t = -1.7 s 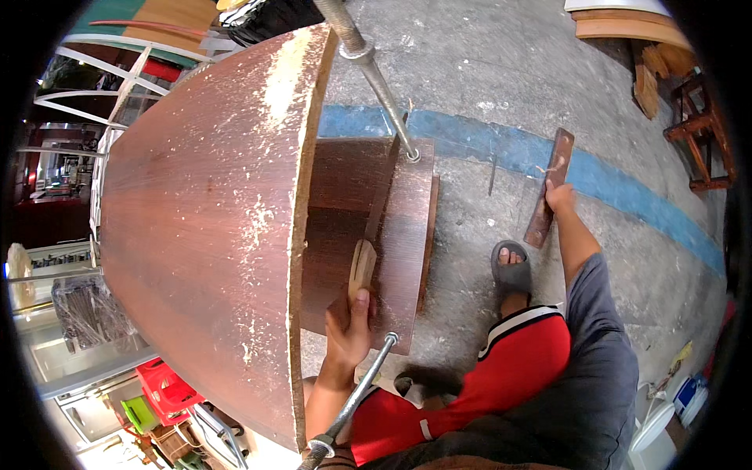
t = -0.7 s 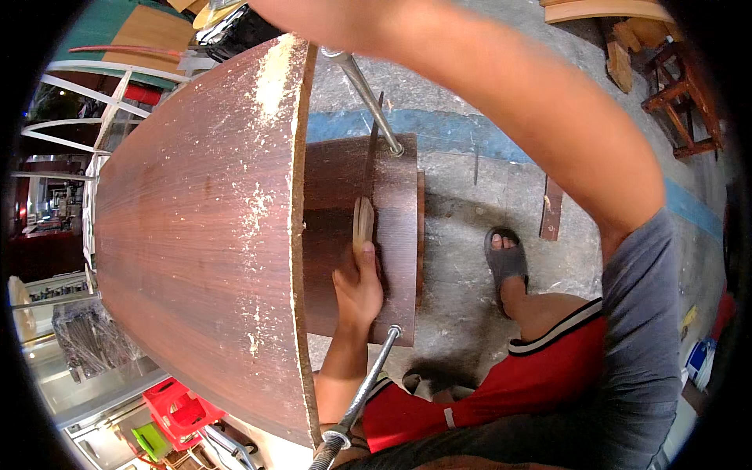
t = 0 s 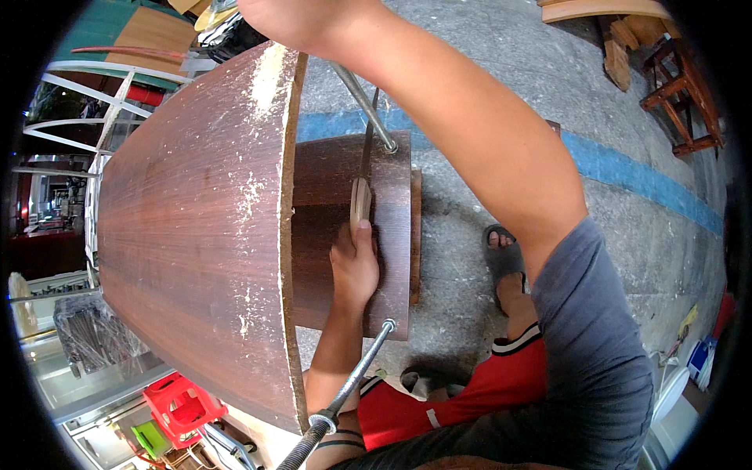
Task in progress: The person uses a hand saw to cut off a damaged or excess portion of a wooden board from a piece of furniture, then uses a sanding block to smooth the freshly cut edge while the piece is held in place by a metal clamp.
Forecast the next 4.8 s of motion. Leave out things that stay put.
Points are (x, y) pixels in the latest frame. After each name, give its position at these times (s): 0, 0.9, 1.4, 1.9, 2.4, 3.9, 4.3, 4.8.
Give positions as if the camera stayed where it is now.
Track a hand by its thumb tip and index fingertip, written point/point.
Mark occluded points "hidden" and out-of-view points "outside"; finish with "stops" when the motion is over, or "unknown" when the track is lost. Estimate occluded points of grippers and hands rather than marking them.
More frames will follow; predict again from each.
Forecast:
hand saw with wooden handle: (364, 176) (356, 222) (364, 175) (353, 226) (360, 220) (355, 233) (359, 237) (356, 167)
left hand: (364, 220)/(372, 238) (352, 264)/(363, 274) (363, 231)/(365, 247) (348, 271)/(358, 289) (354, 267)/(363, 279) (354, 278)/(362, 294) (356, 282)/(363, 291) (356, 223)/(361, 247)

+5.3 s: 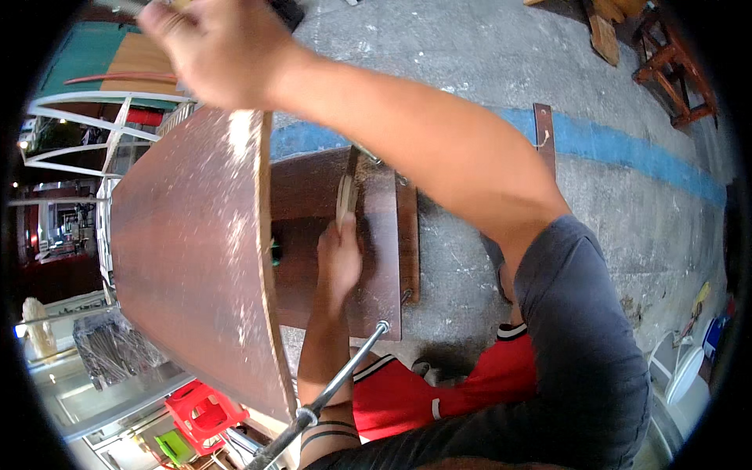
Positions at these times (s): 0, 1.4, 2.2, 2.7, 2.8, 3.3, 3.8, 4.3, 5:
hand saw with wooden handle: (349, 176) (338, 218) (346, 214) (346, 253) (354, 216) (348, 218) (339, 275) (348, 226) (336, 280)
left hand: (345, 211)/(352, 233) (340, 222)/(348, 246) (342, 263)/(346, 277) (342, 294)/(345, 283) (346, 273)/(347, 265) (342, 276)/(351, 292) (338, 317)/(345, 315) (341, 275)/(349, 295) (333, 313)/(341, 326)
right hand: outside/(187, 48) (116, 80)/(166, 120) (114, 51)/(171, 101) (122, 50)/(181, 107) (113, 49)/(174, 106) (122, 50)/(178, 111) (121, 46)/(162, 122) (105, 57)/(153, 122) (114, 65)/(161, 109)

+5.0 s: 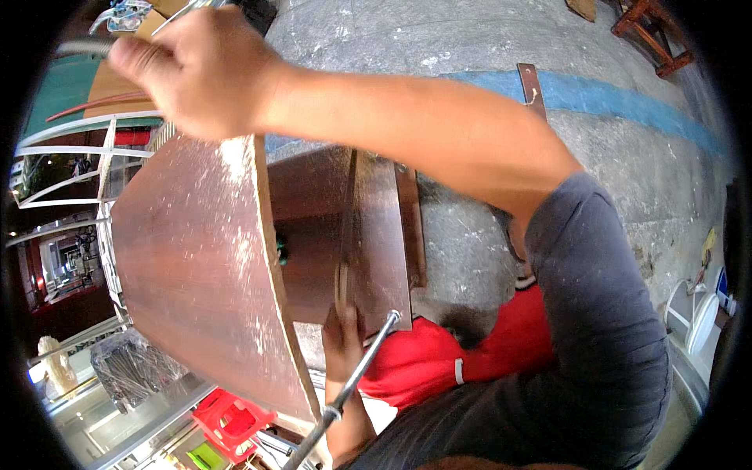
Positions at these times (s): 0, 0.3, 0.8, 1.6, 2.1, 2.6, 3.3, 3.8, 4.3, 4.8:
hand saw with wooden handle: (344, 256) (350, 241) (355, 220) (347, 224) (341, 185) (336, 182) (336, 170) (333, 183) (338, 213) (344, 202)
left hand: (346, 290)/(357, 303) (350, 279)/(358, 286) (355, 257)/(362, 269) (349, 260)/(361, 269) (343, 227)/(351, 244) (338, 218)/(349, 244) (334, 199)/(345, 227) (334, 209)/(345, 235) (336, 239)/(344, 266) (335, 232)/(340, 264)
right hand: (111, 56)/(155, 96) (137, 51)/(162, 73) (153, 36)/(193, 64) (145, 35)/(184, 62) (138, 46)/(181, 74) (135, 52)/(169, 77) (124, 62)/(166, 91) (130, 57)/(174, 87) (135, 60)/(183, 91) (133, 62)/(180, 94)

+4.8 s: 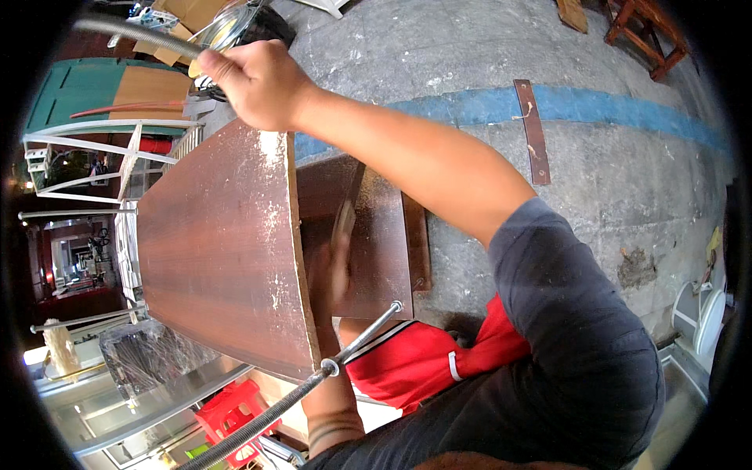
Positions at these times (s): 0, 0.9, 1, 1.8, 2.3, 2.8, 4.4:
hand saw with wooden handle: (350, 202) (344, 186) (341, 181) (345, 177) (344, 188) (340, 211) (329, 209)
left hand: (341, 228)/(346, 257) (345, 213)/(351, 242) (340, 205)/(348, 231) (343, 195)/(351, 222) (332, 215)/(340, 246) (340, 223)/(348, 251) (342, 210)/(353, 243)
right hand: (193, 69)/(223, 99) (190, 65)/(222, 99) (185, 66)/(217, 99) (187, 75)/(216, 104) (181, 76)/(208, 106) (192, 73)/(220, 103) (186, 56)/(213, 84)

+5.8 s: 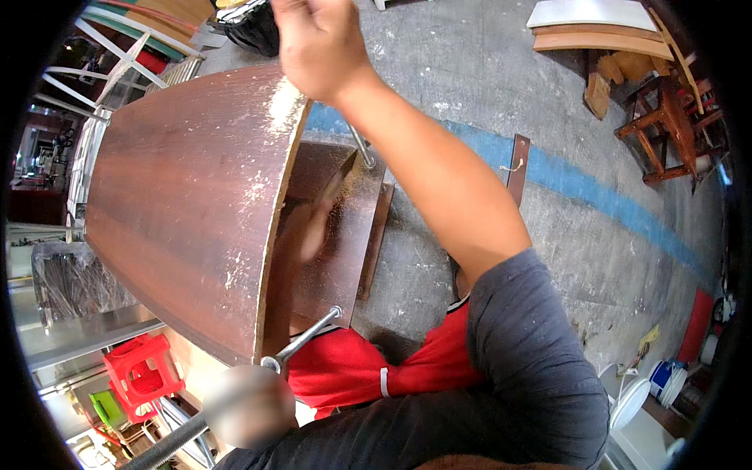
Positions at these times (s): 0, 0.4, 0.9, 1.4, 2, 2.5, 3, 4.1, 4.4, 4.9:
hand saw with wooden handle: (338, 179) (322, 196) (316, 207) (337, 185) (332, 192) (345, 177) (333, 190) (319, 218) (319, 234) (332, 200)
left hand: (322, 207)/(319, 230) (317, 217)/(324, 229) (316, 217)/(318, 226) (318, 208)/(328, 210) (322, 222)/(324, 242) (332, 193)/(330, 205) (332, 201)/(325, 216) (305, 245)/(307, 265) (302, 266)/(305, 280) (314, 236)/(318, 248)
right hand: outside/(273, 21) outside/(277, 20) outside/(278, 30) outside/(280, 30) outside/(294, 26) (250, 6)/(263, 51) (236, 18)/(249, 61) (249, 7)/(264, 54) (254, 15)/(269, 61) (254, 11)/(274, 62)

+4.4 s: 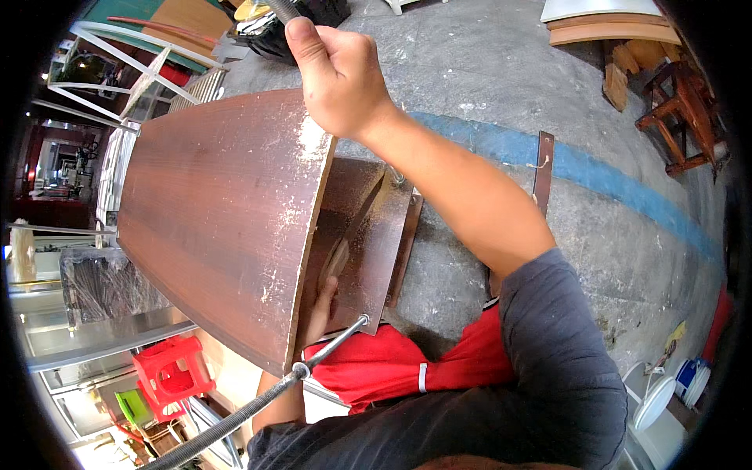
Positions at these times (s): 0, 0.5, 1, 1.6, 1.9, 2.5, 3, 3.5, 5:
hand saw with wooden handle: (348, 237) (359, 204) (344, 334) outside (407, 465) (570, 416) (617, 77) (491, 56) (336, 282)
left hand: (333, 269)/(336, 284) (343, 239)/(347, 251) (297, 351)/(301, 358) outside outside (606, 378)/(621, 384) (635, 52)/(640, 56) (491, 29)/(508, 38) (333, 212)/(346, 235)
right hand: (280, 27)/(294, 70) (280, 22)/(299, 71) (294, 78)/(313, 103) (592, 267)/(566, 251) (640, 160)/(628, 156) outside outside outside (226, 342)/(217, 367)

